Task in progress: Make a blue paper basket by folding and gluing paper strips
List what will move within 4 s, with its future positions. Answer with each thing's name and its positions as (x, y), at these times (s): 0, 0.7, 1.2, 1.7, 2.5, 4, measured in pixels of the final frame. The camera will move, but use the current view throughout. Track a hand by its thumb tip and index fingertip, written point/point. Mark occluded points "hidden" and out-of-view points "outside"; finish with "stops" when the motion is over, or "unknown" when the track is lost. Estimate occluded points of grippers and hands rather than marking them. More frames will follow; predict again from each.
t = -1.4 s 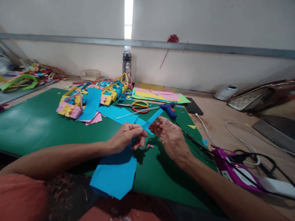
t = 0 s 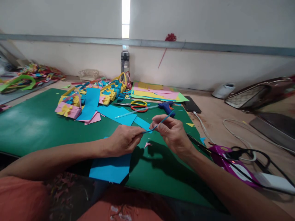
blue paper basket with handle strip: (112, 165) (121, 163) (139, 158) (143, 153) (148, 153) (149, 153)
left hand: (141, 135)/(146, 137) (155, 125)/(152, 122) (167, 116)/(163, 114) (152, 106)/(151, 108) (152, 115)/(149, 116) (156, 122)/(151, 125)
right hand: (155, 124)/(154, 122) (148, 124)/(144, 127) (145, 135)/(148, 136) (147, 134)/(148, 136) (157, 119)/(153, 120) (158, 122)/(159, 129)

